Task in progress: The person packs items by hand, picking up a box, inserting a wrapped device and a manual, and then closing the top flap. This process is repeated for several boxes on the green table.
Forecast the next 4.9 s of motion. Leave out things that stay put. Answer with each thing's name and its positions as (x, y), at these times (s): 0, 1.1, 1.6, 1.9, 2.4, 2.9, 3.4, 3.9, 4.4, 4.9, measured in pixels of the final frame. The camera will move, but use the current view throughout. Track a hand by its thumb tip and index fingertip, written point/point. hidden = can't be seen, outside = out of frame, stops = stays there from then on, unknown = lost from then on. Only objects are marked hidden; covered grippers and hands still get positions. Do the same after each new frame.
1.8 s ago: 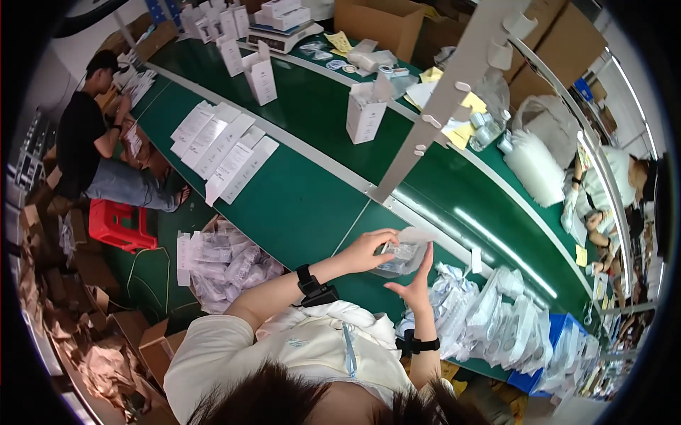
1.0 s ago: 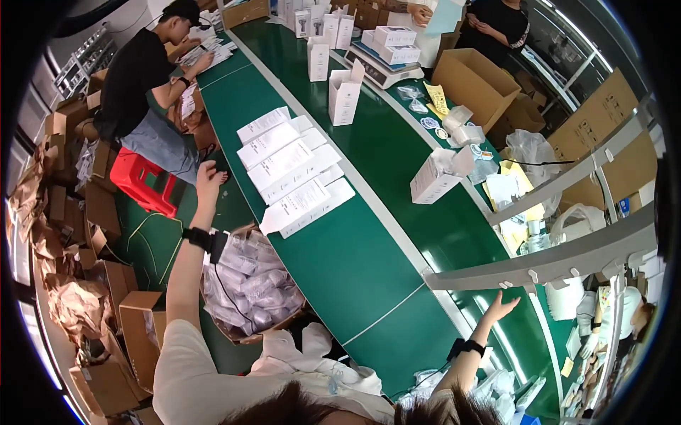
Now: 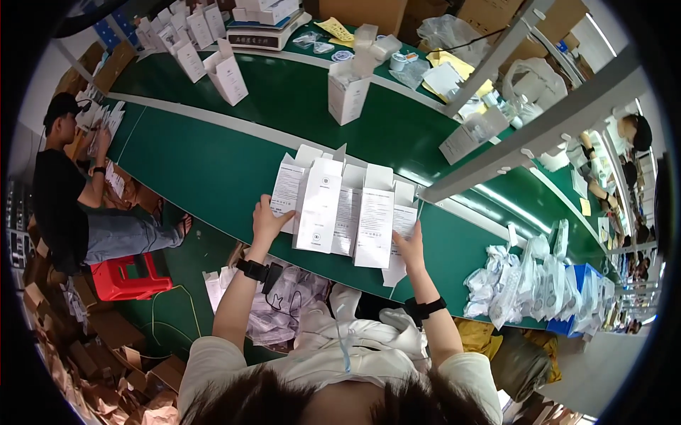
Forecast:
white product box: (319, 204) (385, 221) (401, 241) (501, 267) (516, 247) (500, 225) (490, 225) (478, 244) (472, 239) (470, 239)
white box with loose bottom flap: (401, 228) (391, 236) (429, 242) stops
bubble-wrapped handheld fan: hidden (560, 236) (560, 236) (560, 236) (560, 236) (532, 221) (540, 225) (525, 227) (481, 245) (478, 245)
bubble-wrapped handheld fan: hidden (546, 247) (546, 247) (546, 247) (546, 247) (546, 247) (546, 247) (546, 247) (512, 230) (541, 276)
left hand: (289, 213)/(269, 199) (385, 246)/(384, 220) (373, 264)/(382, 234) (460, 305)/(487, 279) (508, 267)/(517, 219) (485, 249)/(492, 221) (482, 245)/(481, 223) (470, 256)/(470, 240) (455, 262)/(457, 246) (453, 264)/(455, 246)
right hand: (391, 230)/(411, 220) (389, 239)/(400, 225) (432, 273)/(430, 247) (495, 281)/(478, 259) (517, 261)/(514, 235) (528, 219)/(541, 203) (535, 223)/(549, 221) (493, 240)/(512, 224) (511, 232)/(510, 217) (528, 286)/(538, 285)

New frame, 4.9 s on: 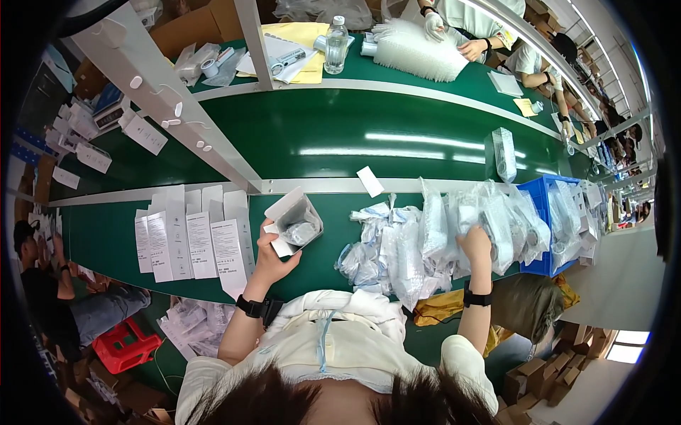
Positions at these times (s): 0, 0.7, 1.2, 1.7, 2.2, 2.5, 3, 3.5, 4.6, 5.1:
white product box: (294, 222) (296, 226) (298, 221) (294, 223) (322, 137) (171, 153) stops
white product box: (201, 239) (201, 239) (201, 239) (201, 239) (209, 239) (198, 265) (331, 217) (323, 222) (326, 199) (316, 212)
bubble-wrapped handheld fan: (504, 154) (504, 154) (504, 154) (504, 154) (504, 154) (504, 154) (450, 148) (412, 155) (346, 210) (322, 231)
small bagged cable: hidden (365, 211) (316, 229) (299, 235) (321, 144) (315, 119) (315, 119) (315, 119) hidden hidden
left hand: (298, 253)/(275, 237) (302, 255)/(278, 230) (286, 224)/(280, 224) (219, 241)/(209, 231) (222, 252)/(201, 233) (207, 284)/(180, 250) (334, 245)/(319, 203) (332, 210)/(323, 185) (344, 227)/(314, 205) (322, 239)/(295, 214)
right hand: (458, 236)/(475, 229) (370, 217)/(367, 207) (332, 229)/(319, 224) (326, 242)/(312, 202) (321, 167)/(342, 122) (369, 148)/(384, 117) (447, 152)/(458, 135) (424, 152)/(421, 137) (353, 197)/(392, 171) (342, 238)/(331, 214)

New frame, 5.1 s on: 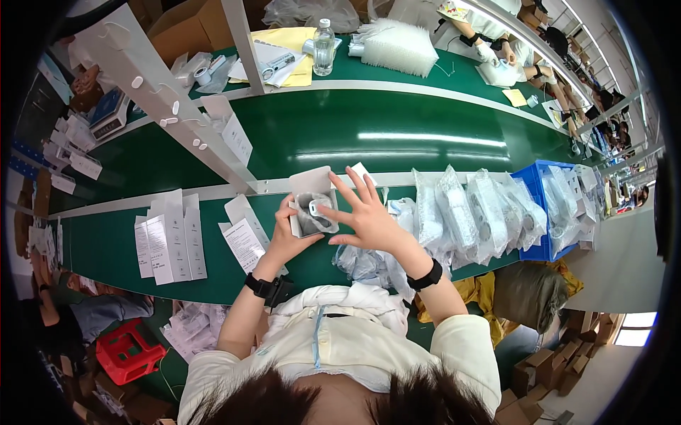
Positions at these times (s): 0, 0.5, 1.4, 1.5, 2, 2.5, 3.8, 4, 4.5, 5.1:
white product box: (313, 206) (312, 203) (310, 198) (309, 199) (314, 153) (92, 181) stops
white product box: (168, 242) (168, 242) (168, 242) (168, 242) (170, 243) (307, 214) (265, 106) stops
white product box: hidden hidden hidden hidden hidden hidden (318, 169) (323, 176) (310, 192) (309, 212)
bubble-wrapped handheld fan: hidden hidden (483, 124) (483, 124) (483, 124) (483, 124) (411, 125) (401, 109) (352, 167) (302, 226)
small bagged cable: hidden (386, 211) (312, 223) (307, 208) (320, 160) (326, 116) hidden hidden hidden hidden
left hand: (320, 233)/(292, 209) (313, 221)/(306, 204) (297, 203)/(294, 196) (277, 209)/(270, 196) (173, 269)/(156, 239) (310, 252)/(311, 219) (316, 207)/(292, 172) (319, 212)/(302, 178) (324, 222)/(297, 197) (316, 235)/(294, 206)
right hand: (338, 229)/(326, 205) (380, 208)/(380, 192) (320, 229)/(313, 226) (322, 235)/(312, 220) (316, 187)/(335, 135) (352, 144)/(374, 113) (413, 133)/(426, 108) (413, 114)/(430, 89) (360, 170)/(394, 162) (398, 202)/(395, 187)

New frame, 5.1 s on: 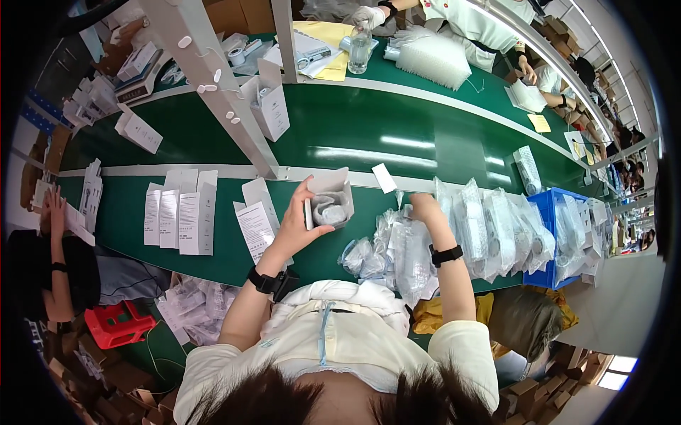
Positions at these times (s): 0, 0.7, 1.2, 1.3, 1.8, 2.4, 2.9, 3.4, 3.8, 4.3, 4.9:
white product box: (329, 202) (325, 201) (326, 202) (326, 202) (356, 121) (289, 113) stops
white box with loose bottom flap: (257, 224) (257, 224) (257, 224) (257, 224) (269, 236) (309, 238) (309, 248) (313, 241) (279, 231) (135, 251) (118, 219)
bubble-wrapped handheld fan: (329, 209) (308, 208) hidden hidden hidden hidden hidden hidden hidden hidden hidden
small bagged cable: (412, 210) (354, 202) (326, 208) (326, 208) (355, 117) (286, 132) (286, 132) (286, 132) hidden hidden hidden
left hand: (331, 227)/(313, 195) (318, 200)/(311, 199) (253, 207)/(235, 195) (237, 218)/(220, 206) (264, 239)/(249, 213) (304, 195)/(311, 186) (273, 203)/(294, 195) (289, 252)/(304, 197) (286, 270)/(244, 221) (136, 257)/(113, 247) (156, 201)/(135, 191)
right hand: (413, 208)/(412, 193) (361, 204)/(365, 191) (328, 233)/(333, 198) (334, 228)/(348, 181) (344, 135)/(372, 109) (338, 274)/(323, 215) (331, 247)/(328, 206) (336, 213)/(325, 212) (306, 213)/(292, 207) (333, 199)/(324, 200) (321, 199)/(315, 200)

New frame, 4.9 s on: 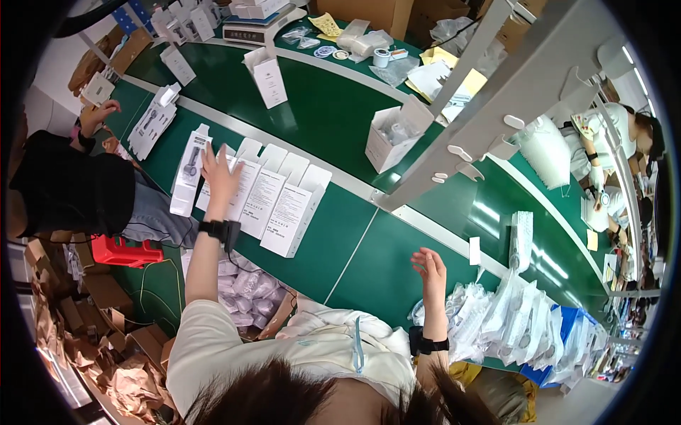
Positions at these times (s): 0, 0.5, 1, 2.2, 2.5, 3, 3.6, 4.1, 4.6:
white product box: (294, 214) (358, 259) (389, 273) (410, 269) (412, 274) (418, 275) (419, 270) (412, 268) (426, 284)
bubble-wrapped handheld fan: (520, 240) (520, 240) (502, 226) (419, 280) (421, 285) (424, 286) (420, 281) (417, 279) (431, 291)
small bagged white cable: hidden hidden hidden hidden (474, 289) (446, 267) (457, 290) (460, 287) (510, 382)
left hand: (243, 166)/(222, 144) (351, 279)/(351, 241) (394, 270)/(393, 234) (398, 288)/(389, 263) (398, 292)/(392, 263) (404, 273)/(403, 267) (409, 264)/(404, 261) (402, 263)/(397, 259) (401, 276)/(407, 265)
right hand: (429, 253)/(420, 249) (424, 282)/(419, 270) (491, 225)/(505, 207) (487, 276)/(495, 265) (471, 286)/(478, 277) (470, 256)/(463, 254) (479, 271)/(468, 262) (480, 280)/(474, 266) (514, 393)/(518, 377)

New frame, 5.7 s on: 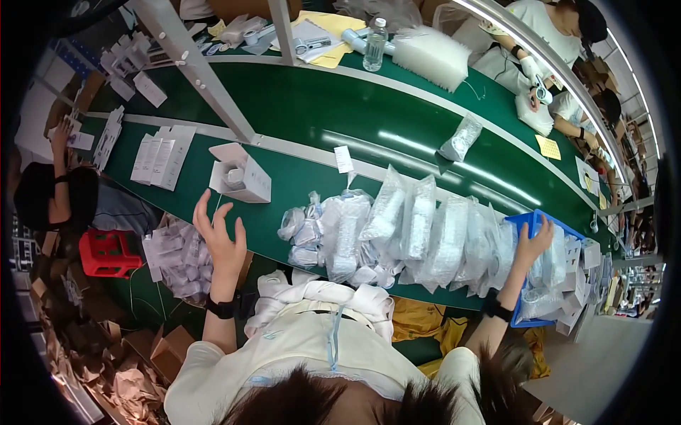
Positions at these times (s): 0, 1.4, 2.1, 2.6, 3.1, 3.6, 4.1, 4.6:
white product box: (240, 174) (221, 165) (205, 168) (267, 86) (245, 66) stops
white product box: (172, 158) (172, 158) (172, 158) (198, 171) (244, 188) (253, 183) (258, 156) (273, 150)
bunch of white product boxes: (153, 157) (153, 157) (153, 157) (174, 167) (194, 183) (185, 170) stops
bubble-wrapped handheld fan: (461, 139) (461, 139) (461, 139) (461, 139) (461, 139) (461, 139) (356, 109) (358, 123)
small bagged cable: hidden (168, 171) (175, 162) (256, 79) (246, 64) stops
left hand: (236, 220)/(230, 207) (240, 172)/(242, 168) (195, 157)/(189, 145) (172, 172)/(154, 162) (203, 191)/(183, 168) (233, 179)/(209, 149) (252, 188)/(254, 151) (273, 180)/(262, 149)
right hand: (529, 224)/(544, 215) (249, 195)/(240, 187) (254, 198)/(274, 158) (306, 119)/(344, 91) (294, 135)/(318, 118) (248, 201)/(266, 171) (358, 95)/(384, 87) (357, 109)/(376, 99)

